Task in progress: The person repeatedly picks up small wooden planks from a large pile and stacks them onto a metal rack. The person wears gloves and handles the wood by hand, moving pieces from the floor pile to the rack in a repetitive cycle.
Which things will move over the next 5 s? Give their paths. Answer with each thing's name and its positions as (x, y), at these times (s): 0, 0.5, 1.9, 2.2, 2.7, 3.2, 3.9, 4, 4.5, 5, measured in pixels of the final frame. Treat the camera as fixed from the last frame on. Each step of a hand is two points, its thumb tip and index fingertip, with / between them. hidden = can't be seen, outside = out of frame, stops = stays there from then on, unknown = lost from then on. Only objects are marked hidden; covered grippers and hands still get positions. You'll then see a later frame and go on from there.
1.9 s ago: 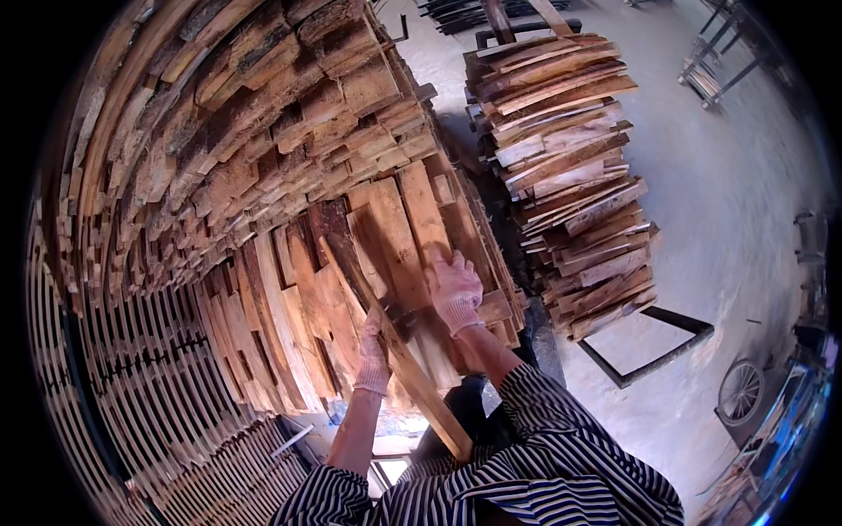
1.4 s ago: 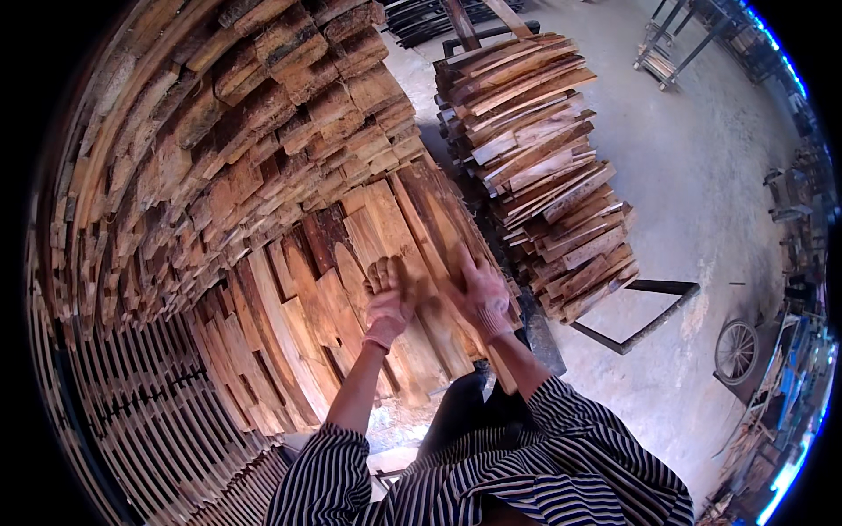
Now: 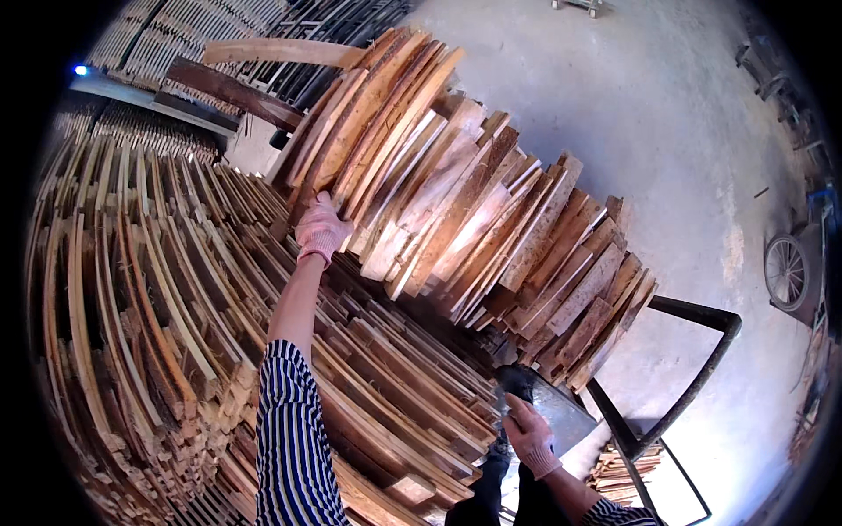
bunch of golden wooden planks: (391, 125) (454, 147) (375, 465) (359, 505) (361, 502) (372, 490) (353, 478) (384, 456) (385, 388) (377, 369)
pale wooden plank: hidden hidden (374, 479) (370, 462) (366, 454) hidden hidden hidden hidden hidden
left hand: (350, 223)/(324, 203) (428, 242)/(390, 225) (349, 499)/(365, 480) (314, 525)/(330, 502) (316, 523)/(335, 504) (310, 519)/(339, 496) (317, 515)/(345, 481) outside/(372, 491) (460, 510)/(440, 487) (458, 513)/(442, 494)
right hand: (506, 420)/(509, 397) (436, 202)/(433, 206) (401, 524)/(402, 484) (386, 497)/(386, 461) (372, 470)/(352, 445) (363, 524)/(351, 489) outside/(370, 500) outside/(398, 479) (299, 413)/(332, 372) (301, 384)/(317, 371)

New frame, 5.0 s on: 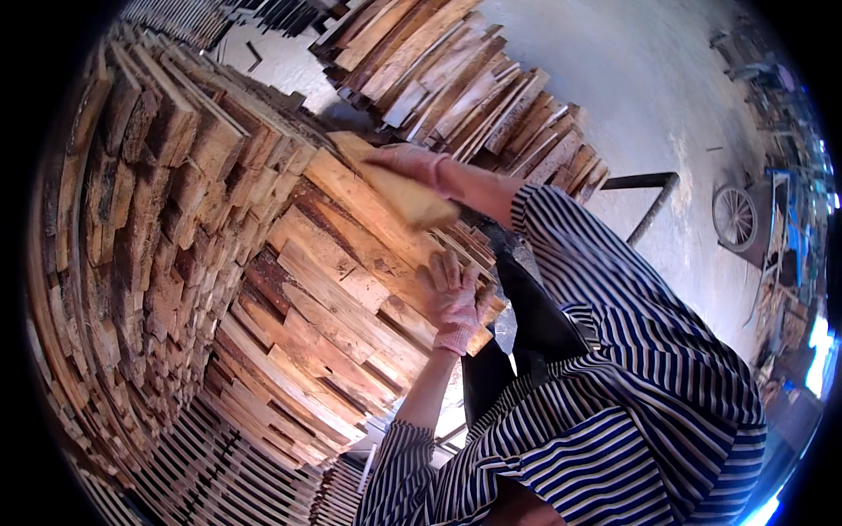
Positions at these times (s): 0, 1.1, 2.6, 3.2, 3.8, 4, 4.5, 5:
bunch of golden wooden planks: (399, 188) (490, 331) hidden hidden hidden hidden hidden hidden
pair of orange-brown planks: hidden hidden (486, 60) (515, 74) (527, 74) (536, 110) (254, 339) (264, 388)
bunch of light brown planks: hidden hidden (423, 29) (442, 27) (487, 81) (469, 110) (180, 303) (242, 344)
left hand: (494, 287)/(479, 263) (441, 261)/(436, 236) (397, 74)/(373, 70) (423, 89)/(398, 83) (514, 187)/(476, 150) (484, 207)/(456, 181) (277, 395)/(216, 319) (302, 409)/(271, 348)
right hand: (366, 151)/(369, 156) (457, 351)/(469, 331) (491, 77)/(466, 92) (504, 107)/(497, 103) (503, 120)/(487, 113) (501, 218)/(486, 160) (356, 412)/(326, 304) (309, 413)/(288, 334)

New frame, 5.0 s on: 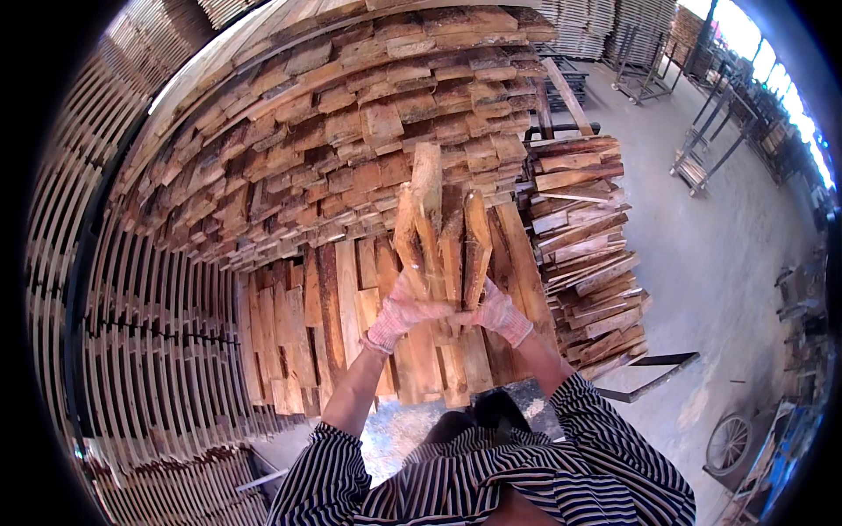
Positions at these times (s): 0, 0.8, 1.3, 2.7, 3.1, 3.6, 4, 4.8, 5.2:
pair of orange-brown planks: (475, 252) (483, 348) (468, 359) stops
bunch of light brown planks: (421, 243) (300, 370) (287, 375) hidden hidden hidden hidden hidden hidden
pair of pale planks: hidden hidden hidden hidden hidden hidden (605, 238) (615, 238) (623, 288)
bunch of rough tan planks: hidden hidden hidden hidden hidden hidden hidden (574, 225) (590, 252)
left hand: (440, 305)/(431, 265) (303, 387)/(297, 355) (305, 379)/(306, 361) (556, 252)/(553, 242) (524, 233)/(525, 241) (531, 254)/(532, 257) (589, 264)/(595, 272) (541, 241)/(541, 218) (564, 279)/(555, 267)
right hand: (445, 309)/(449, 267) (507, 356)/(492, 321) (456, 359)/(450, 343) (457, 349)/(452, 321) (572, 365)/(578, 359) (581, 304)/(589, 299) (607, 250)/(597, 255) (616, 235)/(604, 240) (617, 295)/(610, 299)

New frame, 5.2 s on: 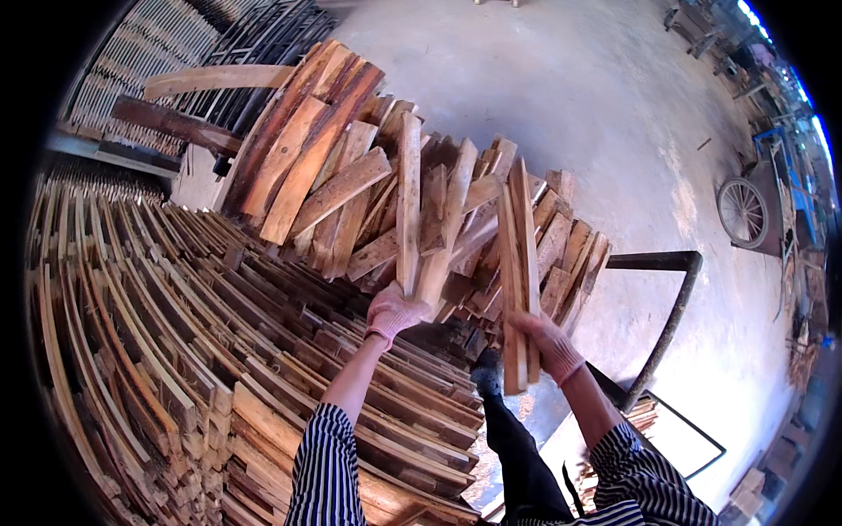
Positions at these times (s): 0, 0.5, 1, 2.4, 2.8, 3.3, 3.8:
pair of pale planks: (518, 276) (547, 364) (573, 312) outside (261, 525) outside (290, 500)
bunch of rough tan planks: (432, 224) (454, 214) (563, 300) hidden outside outside outside
left hand: (424, 307)/(402, 291) (421, 226)/(430, 238) (554, 426)/(557, 376) outside outside outside outside
right hand: (514, 313)/(509, 309) (546, 391)/(530, 392) (536, 368)/(518, 360) outside outside outside (320, 509)/(282, 486)

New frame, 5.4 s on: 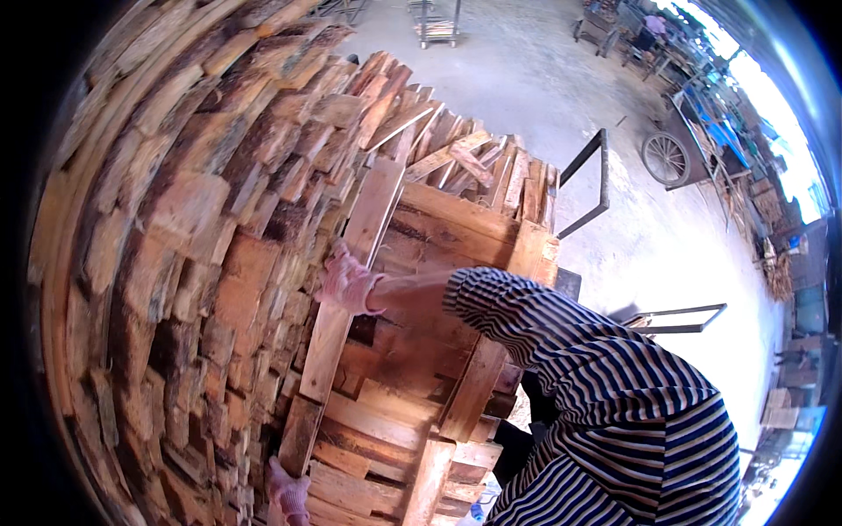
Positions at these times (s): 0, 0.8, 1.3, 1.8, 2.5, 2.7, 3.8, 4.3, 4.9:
bundle of mixed wooden planks: hidden (524, 109) (490, 141) (498, 141) (516, 168) (507, 157) (508, 161) (518, 157) (559, 167)
short reddish wooden plank: (471, 164) (471, 164) (486, 167) (497, 188) (524, 186) (514, 185) hidden hidden hidden
left hand: (309, 477)/(277, 454) (459, 152)/(438, 129) (459, 168)/(449, 152) (483, 173)/(464, 161) (532, 202)/(513, 187) (508, 187)/(495, 181) (539, 190)/(524, 201) (505, 161)/(500, 177) (553, 166)/(551, 182)
right hand: (352, 242)/(337, 248) (452, 232)/(422, 217) (507, 175)/(515, 160) (499, 179)/(489, 188) (521, 184)/(520, 188) (511, 180)/(509, 182) (530, 173)/(523, 176) (532, 169)/(523, 182) (570, 178)/(559, 189)

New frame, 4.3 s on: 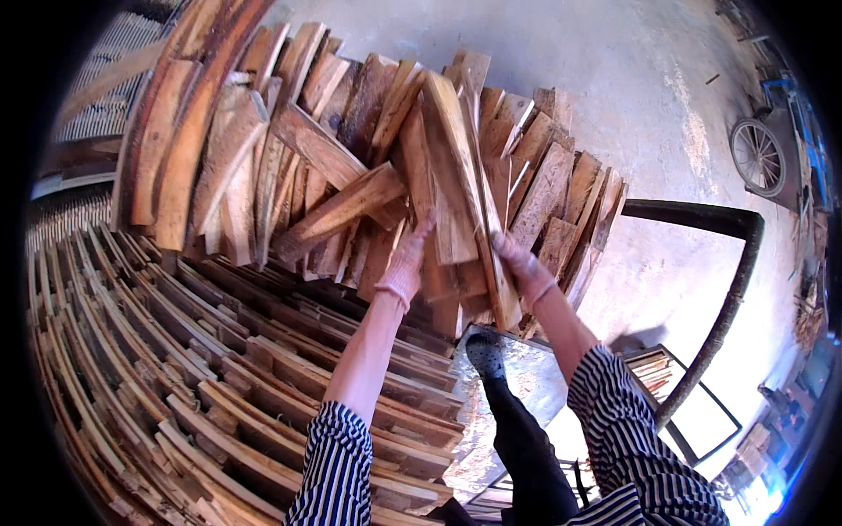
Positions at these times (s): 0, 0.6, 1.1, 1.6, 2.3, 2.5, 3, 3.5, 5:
bundle of mixed wooden planks: (458, 204) (525, 349) outside hidden outside hidden outside outside outside
left hand: (424, 216)/(429, 223) (506, 343)/(505, 339) outside unknown
right hand: (489, 240)/(477, 236) (554, 358)/(530, 342) outside unknown

